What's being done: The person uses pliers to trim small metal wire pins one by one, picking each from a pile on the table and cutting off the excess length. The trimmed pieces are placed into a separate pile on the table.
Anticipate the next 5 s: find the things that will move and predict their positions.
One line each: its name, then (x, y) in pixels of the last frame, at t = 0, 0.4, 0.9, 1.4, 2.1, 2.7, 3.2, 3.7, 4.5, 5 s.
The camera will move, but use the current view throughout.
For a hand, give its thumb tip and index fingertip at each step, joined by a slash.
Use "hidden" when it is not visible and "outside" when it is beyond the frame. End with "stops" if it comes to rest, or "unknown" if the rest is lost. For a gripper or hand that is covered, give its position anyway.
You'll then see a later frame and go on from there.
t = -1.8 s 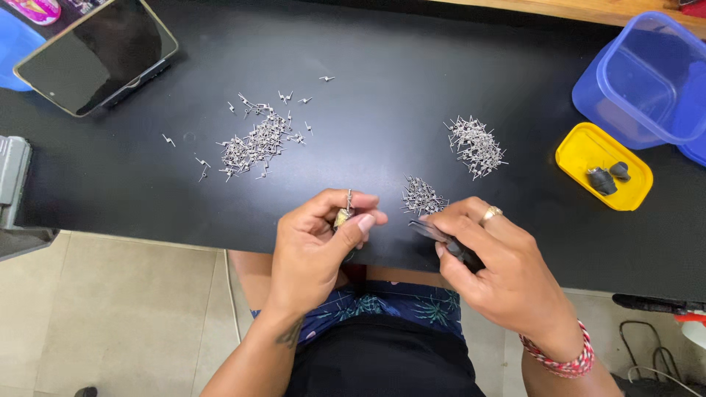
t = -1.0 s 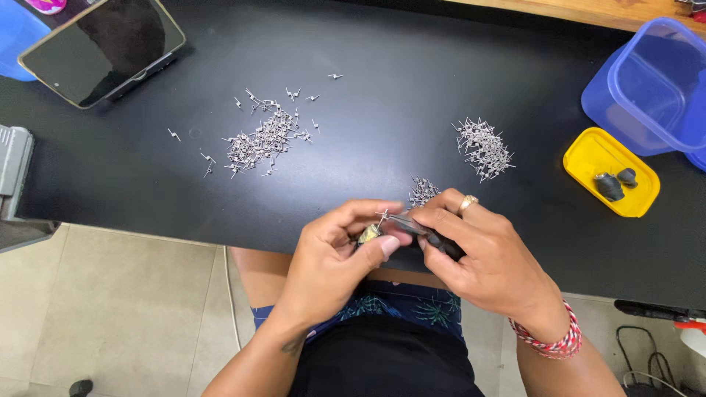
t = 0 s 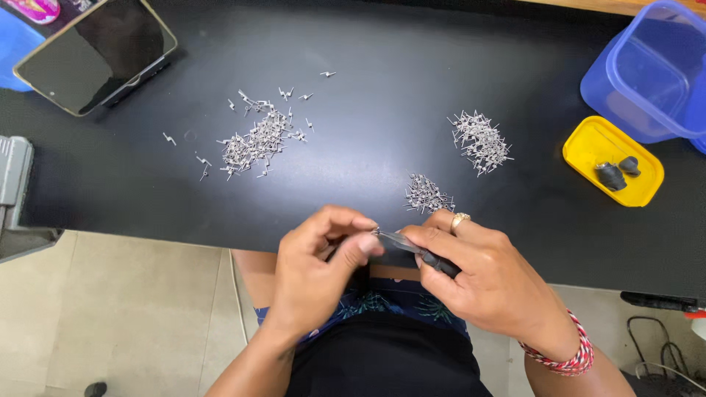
black-handled pliers: (425, 254) (431, 259) (433, 252) (429, 273) (474, 214) (486, 229) (446, 242) (432, 237) (437, 250) (436, 254)
black-handled needle tool with yellowish collar: (343, 245) (362, 271) (348, 256) (338, 264) (261, 197) (397, 255) (361, 245) (363, 244) (355, 255) (366, 261)
small coiled wire pin: (376, 230) (382, 243) (371, 233) (379, 263) hidden hidden hidden hidden hidden hidden
small coiled wire pin: hidden hidden hidden hidden hidden (435, 243) (381, 214) (384, 215) (389, 227) (385, 235)
left hand: (372, 238)/(369, 228) (379, 256)/(366, 256) (369, 241)/(367, 237) (372, 264)/(373, 260) (275, 193)/(272, 181) (425, 251)/(416, 235) (373, 219)/(377, 218) (383, 232)/(388, 215) (387, 243)/(380, 233) (376, 238)/(380, 237)
right hand: (426, 260)/(402, 239) (427, 260)/(405, 244) (434, 248)/(413, 225) (430, 273)/(401, 250) (468, 208)/(463, 205) (443, 241)/(462, 229) (439, 246)/(419, 223) (431, 239)/(410, 219) (441, 256)/(415, 234) (439, 256)/(410, 235)

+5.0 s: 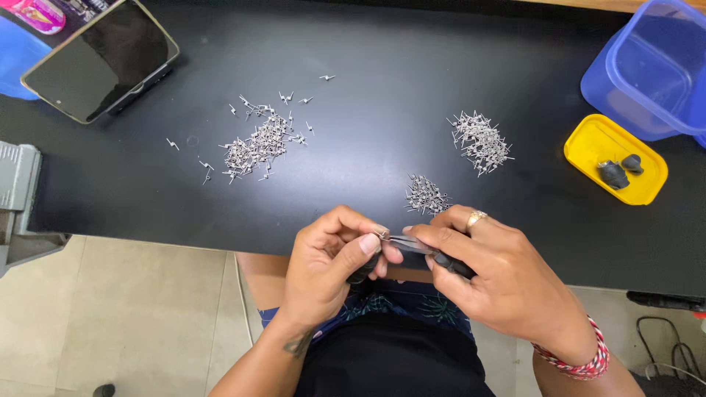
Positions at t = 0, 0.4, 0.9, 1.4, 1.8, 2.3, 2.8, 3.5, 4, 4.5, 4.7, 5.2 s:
black-handled pliers: (435, 254) (433, 252) (429, 267) (487, 217) (486, 208) (485, 211) (472, 218) (426, 238) (424, 242) (433, 251) (435, 260) (442, 254)
black-handled needle tool with yellowish collar: (365, 261) (348, 251) (345, 260) (326, 222) (314, 197) (360, 237) (376, 242) (359, 249) (350, 236) (353, 260) (363, 280) (347, 254)
small coiled wire pin: (384, 236) (383, 237) (380, 254) hidden hidden hidden hidden hidden hidden hidden hidden hidden
small coiled wire pin: hidden hidden hidden hidden hidden hidden (409, 229) (379, 217) (377, 219) (384, 229) (385, 243) (378, 237)
left hand: (375, 239)/(379, 237) (380, 246)/(376, 227) (373, 254)/(373, 254) (206, 149)/(202, 173) (320, 200)/(327, 180) (383, 231)/(384, 217) (399, 238)/(398, 223) (368, 225)/(373, 222) (379, 229)/(368, 216) (379, 244)/(374, 239) (380, 258)/(368, 254) (379, 245)/(370, 208)
right hand: (438, 256)/(409, 236) (436, 252)/(411, 229) (434, 260)/(403, 245) (482, 216)/(475, 212) (478, 197)/(476, 201) (435, 225)/(461, 206) (435, 228)/(444, 215) (425, 239)/(405, 219) (428, 245)/(408, 225) (433, 256)/(414, 232) (433, 257)/(408, 244) (442, 255)/(418, 231)

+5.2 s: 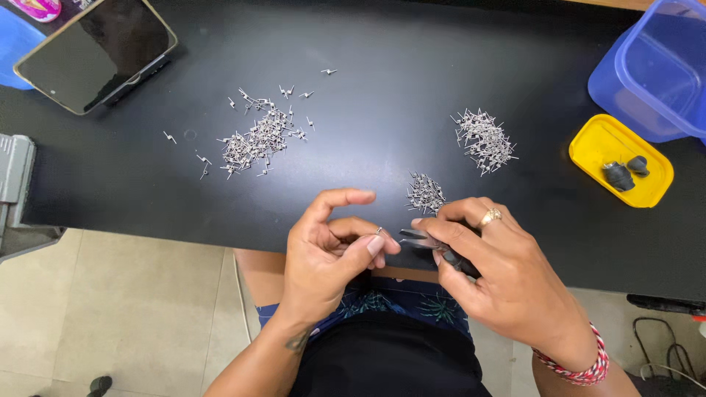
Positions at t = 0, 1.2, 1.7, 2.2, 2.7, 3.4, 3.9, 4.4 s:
black-handled pliers: (443, 249) (430, 243) (422, 256) (421, 264) (510, 241) (483, 219) (506, 217) (489, 234)
black-handled needle tool with yellowish collar: (347, 247) (351, 254) (354, 265) (345, 255) (254, 203) (384, 241) (394, 242) (404, 248)
small coiled wire pin: (379, 230) (366, 225) (374, 242) (372, 250) (275, 172) hidden hidden hidden
small coiled wire pin: hidden hidden hidden hidden hidden hidden (468, 213) (438, 238)
left hand: (380, 239)/(372, 202) (356, 230)/(365, 227) (366, 240)/(372, 236) (364, 255)/(369, 249) (262, 198)/(261, 140) (389, 246)/(408, 232) (407, 244)/(421, 233) (426, 248)/(430, 230)
right hand: (443, 250)/(420, 225) (431, 245)/(406, 220) (421, 255)/(398, 239) (426, 255)/(398, 243) (496, 246)/(492, 232) (485, 219)/(475, 214) (488, 211)/(488, 204) (438, 241)/(456, 228)

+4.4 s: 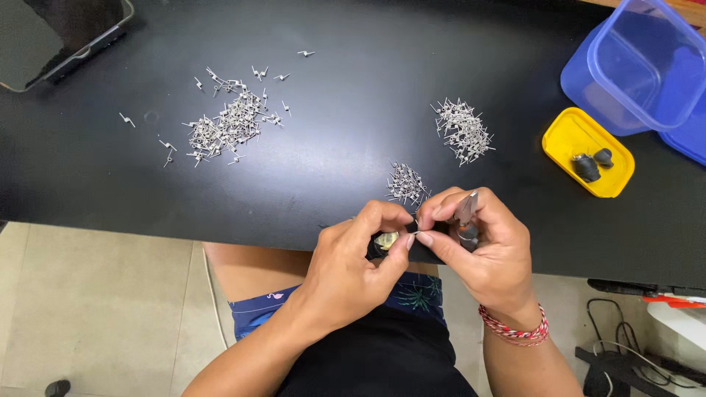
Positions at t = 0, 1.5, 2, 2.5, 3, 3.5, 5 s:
black-handled pliers: (467, 226) (416, 245) (415, 243) (422, 243) (427, 247) (428, 248) (485, 238)
black-handled needle tool with yellowish collar: (383, 241) (349, 243) (342, 233) (343, 249) (358, 254) (341, 242) (286, 238)
small coiled wire pin: (416, 230) (373, 223) (369, 218) (376, 219) (376, 229) (367, 231) hidden
left hand: (405, 241)/(409, 222) (363, 216)/(367, 225) (372, 232)/(360, 214) (371, 232)/(366, 227) (370, 233)/(374, 229) (370, 241)/(365, 221) (317, 233)/(312, 230)
right hand: (417, 233)/(435, 220) (418, 250)/(394, 229) (417, 254)/(397, 226) (421, 247)/(401, 226) (429, 251)/(402, 229) (428, 249)/(407, 225) (474, 237)/(469, 224)

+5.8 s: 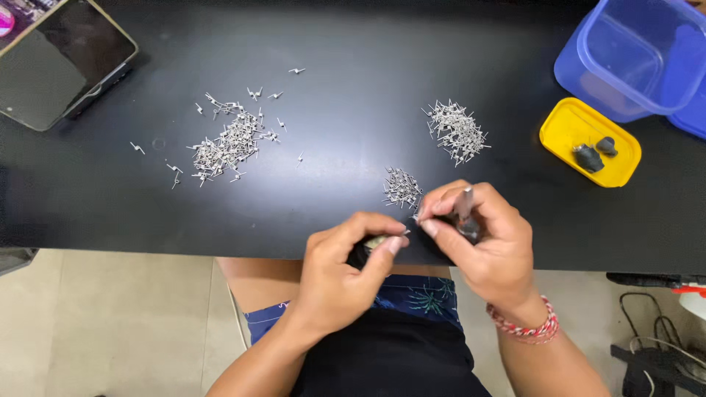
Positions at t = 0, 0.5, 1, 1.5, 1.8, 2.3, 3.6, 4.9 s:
black-handled pliers: (466, 218) (452, 222) (441, 226) (412, 234) (408, 235) (413, 246) (409, 265) (489, 205)
black-handled needle tool with yellowish collar: (373, 244) (368, 244) (362, 241) (340, 243) (343, 245) (342, 240) (326, 261) (358, 238)
small coiled wire pin: (417, 219) (405, 228) (392, 229) (356, 212) (360, 216) (367, 223) (362, 256) hidden
left hand: (395, 242)/(398, 231) (393, 242)/(385, 236) (382, 238)/(381, 217) (349, 222)/(354, 217) (352, 224)/(359, 219) (368, 244)/(359, 223) (355, 256)/(352, 256) (373, 237)/(385, 225)
right hand: (427, 222)/(446, 219) (416, 225)/(430, 225) (407, 234)/(416, 218) (403, 237)/(388, 211) (403, 237)/(386, 215) (408, 249)/(393, 226) (407, 260)/(383, 242) (483, 201)/(477, 197)

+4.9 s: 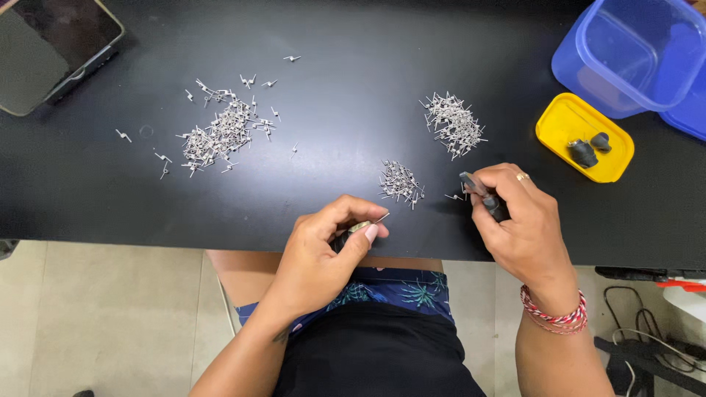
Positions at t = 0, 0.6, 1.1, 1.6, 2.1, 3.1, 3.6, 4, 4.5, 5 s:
black-handled pliers: (487, 198) (489, 211) (449, 225) (413, 225) (412, 231) (413, 246) (414, 243) (408, 263) (495, 212) (468, 208)
black-handled needle tool with yellowish collar: (355, 229) (380, 234) (352, 222) (347, 235) (338, 223) (346, 260) (330, 249) (316, 259) (210, 196) (329, 215)
small coiled wire pin: (453, 197) (434, 221) (376, 203) (367, 203) (363, 207) (365, 230) (357, 231) (357, 259) hidden hidden
left hand: (371, 229)/(383, 217) (402, 230)/(413, 214) (366, 210)/(374, 204) (358, 212)/(364, 209) (360, 221)/(357, 199) (361, 244)/(353, 244) (354, 240)/(352, 235) (351, 257)/(353, 255) (241, 172)/(221, 160) (337, 219)/(347, 197)
right hand: (480, 194)/(474, 190) (433, 220)/(454, 208) (425, 229)/(418, 212) (414, 228)/(387, 209) (416, 238)/(394, 211) (413, 247)/(386, 230) (414, 241)/(390, 219) (409, 253)/(381, 241) (479, 213)/(481, 202) (444, 206)/(446, 201)

